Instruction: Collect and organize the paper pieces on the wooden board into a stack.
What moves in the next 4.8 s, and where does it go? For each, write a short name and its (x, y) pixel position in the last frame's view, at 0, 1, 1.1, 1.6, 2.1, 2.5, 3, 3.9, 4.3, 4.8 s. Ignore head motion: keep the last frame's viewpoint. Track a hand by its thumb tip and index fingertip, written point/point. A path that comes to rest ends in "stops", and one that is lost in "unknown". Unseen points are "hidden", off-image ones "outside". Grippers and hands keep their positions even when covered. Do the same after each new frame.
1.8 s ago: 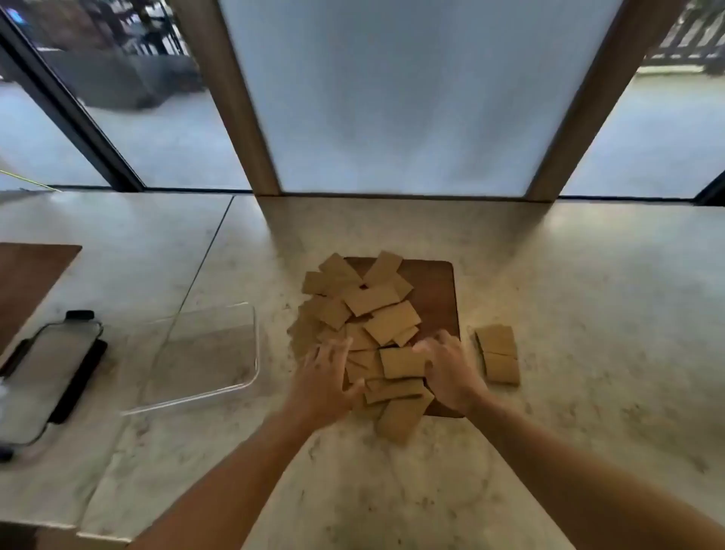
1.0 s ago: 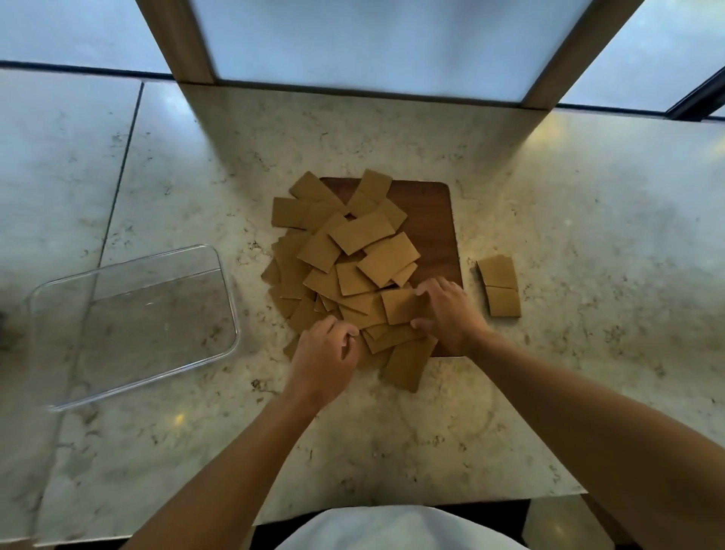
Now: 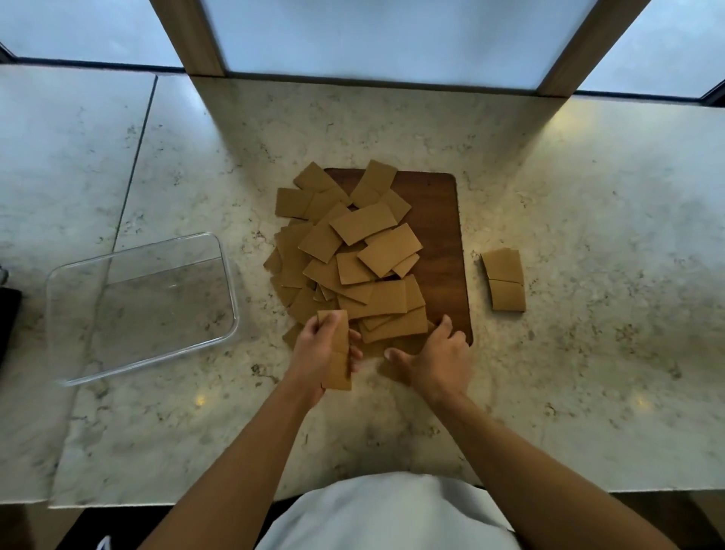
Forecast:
stack of brown paper sleeves: (335, 349) (335, 328) (321, 327) (321, 343) (324, 338) (308, 329) (324, 305) (302, 320) (317, 313) (296, 315)
left hand: (337, 314)/(342, 318) (348, 322)/(351, 311) (330, 311)/(323, 290) (325, 299)/(326, 301) (325, 316)/(327, 314) (294, 284)/(308, 286) (341, 273)/(330, 268) (300, 286)/(301, 278) (337, 281)/(321, 277) (305, 289)/(299, 291)
right hand: (386, 351)/(448, 320) (361, 340)/(366, 379) (389, 312)/(395, 327) (375, 306)/(401, 296) (342, 316)/(332, 324) (386, 269)/(362, 228) (364, 264)/(366, 260) (366, 255)/(359, 236) (350, 234)/(370, 217) (340, 292)/(351, 303)

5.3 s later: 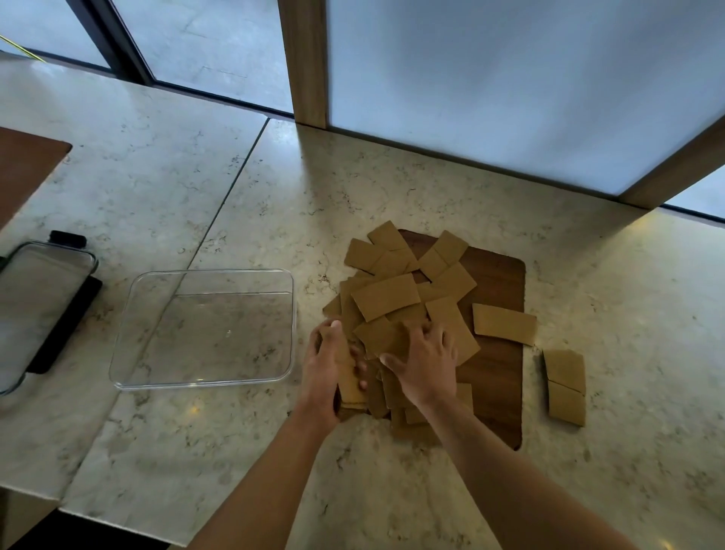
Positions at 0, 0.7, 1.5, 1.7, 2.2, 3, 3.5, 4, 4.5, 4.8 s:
stack of brown paper sleeves: (347, 367) (355, 373) (391, 370) (411, 369) (429, 370) (364, 347) (353, 343) (365, 333) (388, 343) (381, 342)
left hand: (340, 324)/(344, 320) (374, 365)/(363, 331) (392, 318)/(396, 324) (418, 322)/(425, 330) (448, 377)/(459, 343) (370, 329)/(368, 320) (356, 307)/(352, 303) (381, 295)/(367, 292) (391, 332)/(384, 301) (379, 329)/(366, 314)
right hand: (381, 353)/(404, 328) (411, 361)/(420, 328) (490, 331)/(489, 340) (482, 333)/(472, 334) (459, 323)/(465, 302) (410, 290)/(417, 296) (416, 271)/(429, 276) (454, 266)/(462, 260) (440, 302)/(435, 300) (436, 320)/(436, 339)

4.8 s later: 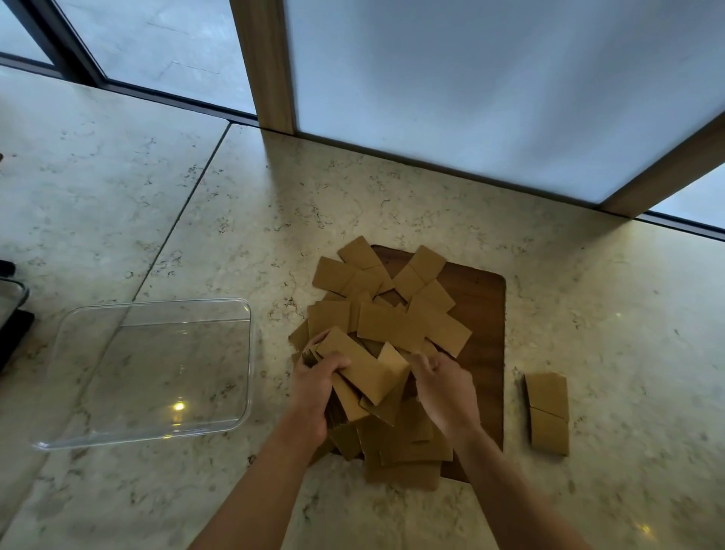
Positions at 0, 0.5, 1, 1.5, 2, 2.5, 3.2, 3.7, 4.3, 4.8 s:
stack of brown paper sleeves: (351, 374) (339, 382) (362, 377) (346, 364) (369, 359) (335, 327) (325, 303) (322, 308) (353, 308) (371, 329)
left hand: (349, 360)/(335, 344) (339, 340)/(337, 324) (354, 334)/(379, 348) (361, 324)/(346, 321) (385, 336)/(365, 311) (339, 311)/(323, 283) (340, 270)/(319, 260) (332, 289)/(308, 265) (355, 289)/(344, 262) (382, 308)/(375, 294)
right hand: (411, 349)/(411, 369) (415, 340)/(412, 353) (399, 361)/(377, 364) (418, 321)/(416, 324) (442, 330)/(453, 320) (366, 268)/(372, 263) (388, 230)/(390, 228) (355, 274)/(376, 252) (409, 267)/(436, 248) (384, 279)/(373, 278)

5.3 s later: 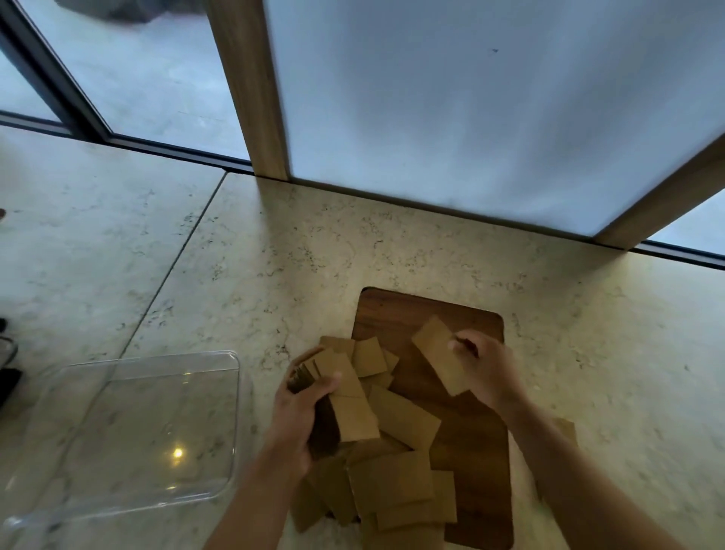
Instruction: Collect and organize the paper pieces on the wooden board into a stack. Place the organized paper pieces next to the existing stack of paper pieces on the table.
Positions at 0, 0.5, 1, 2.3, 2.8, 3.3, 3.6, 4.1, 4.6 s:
stack of brown paper sleeves: (340, 399) (363, 426) (362, 458) (467, 364) (457, 373) (457, 375) (470, 372) (606, 480) (574, 465)
left hand: (341, 376)/(325, 352) (369, 403)/(351, 371) (361, 426)/(364, 403) (457, 348)/(441, 318) (436, 339)/(438, 325) (436, 343)/(444, 334) (454, 340)/(449, 324) (539, 443)/(527, 422) (532, 430)/(547, 430)
right hand: (451, 342)/(447, 343) (403, 398)/(400, 399) (421, 480)/(417, 476) (465, 383)/(493, 341) (500, 361)/(494, 346) (452, 388)/(462, 352) (465, 391)/(473, 351) (629, 496)/(598, 477) (593, 479)/(579, 449)

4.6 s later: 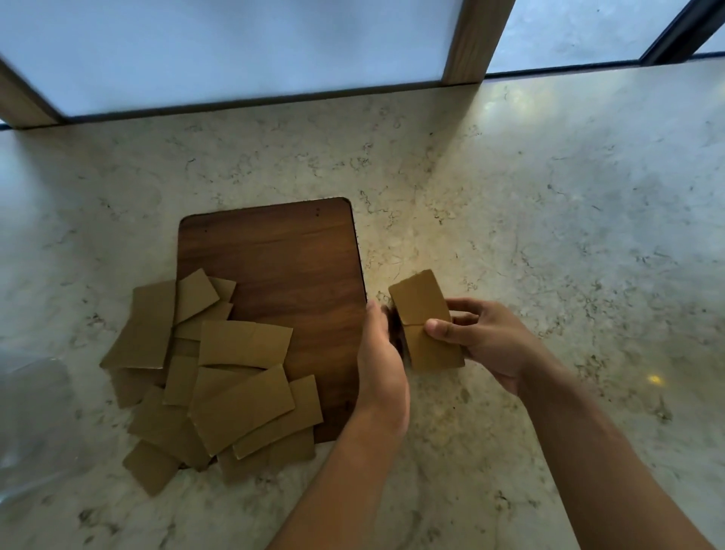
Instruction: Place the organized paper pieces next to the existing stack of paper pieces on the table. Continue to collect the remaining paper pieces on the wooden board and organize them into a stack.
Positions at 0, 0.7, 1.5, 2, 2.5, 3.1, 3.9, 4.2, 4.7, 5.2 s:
stack of brown paper sleeves: (426, 321) (425, 321) (439, 308) stops
stack of brown paper sleeves: hidden hidden hidden hidden hidden (166, 442) (156, 393) (136, 378) (119, 382) (92, 407)
left hand: (369, 302)/(401, 298) (381, 288)/(417, 296) (352, 281)/(362, 288) (217, 379)/(229, 388) (163, 432)/(177, 443) (162, 403)/(167, 374) (166, 390)/(163, 350) (136, 340)/(143, 332) (120, 347)/(124, 355) (64, 364)/(68, 356)
right hand: (431, 327)/(433, 304) (449, 281)/(432, 318) (466, 289)/(455, 294) (277, 389)/(274, 362) (255, 390)/(270, 383) (285, 408)/(312, 363) (249, 331)/(255, 318) (206, 326)/(214, 314) (130, 353)/(128, 355) (98, 306)/(121, 299)

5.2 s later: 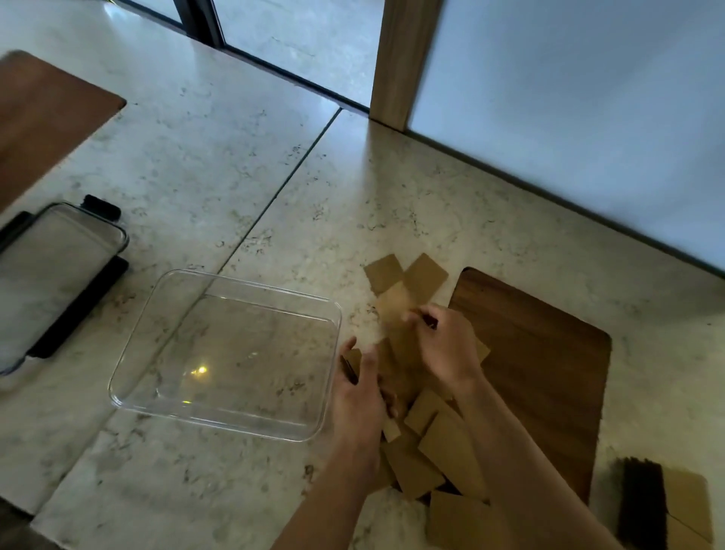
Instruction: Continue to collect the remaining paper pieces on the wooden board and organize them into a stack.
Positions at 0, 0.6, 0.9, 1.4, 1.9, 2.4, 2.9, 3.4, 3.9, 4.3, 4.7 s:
stack of brown paper sleeves: (369, 391) (382, 354) (401, 342) (386, 356) (390, 372) (429, 410) (406, 453) (396, 419) (383, 422) (379, 419) (430, 434)
brown paper sleeve: hidden hidden hidden (402, 338) (402, 338) (402, 338) (402, 338) (402, 338) (393, 343) (463, 336) (470, 405)
left hand: (370, 345)/(363, 335) (372, 310)/(368, 296) (415, 321)/(409, 323) (392, 322)/(375, 299) (392, 332)/(384, 332) (423, 350)/(436, 374) (423, 425)/(430, 427) (407, 372)/(403, 367) (392, 406)/(393, 385) (397, 377)/(389, 366) (434, 364)/(470, 394)
right hand: (404, 311)/(407, 309) (400, 279)/(412, 274) (413, 319)/(405, 325) (422, 307)/(448, 261) (427, 352)/(414, 307) (479, 414)/(482, 412) (481, 397)/(499, 380) (514, 356)/(531, 347) (420, 343)/(400, 318) (467, 334)/(478, 325) (494, 415)/(484, 392)

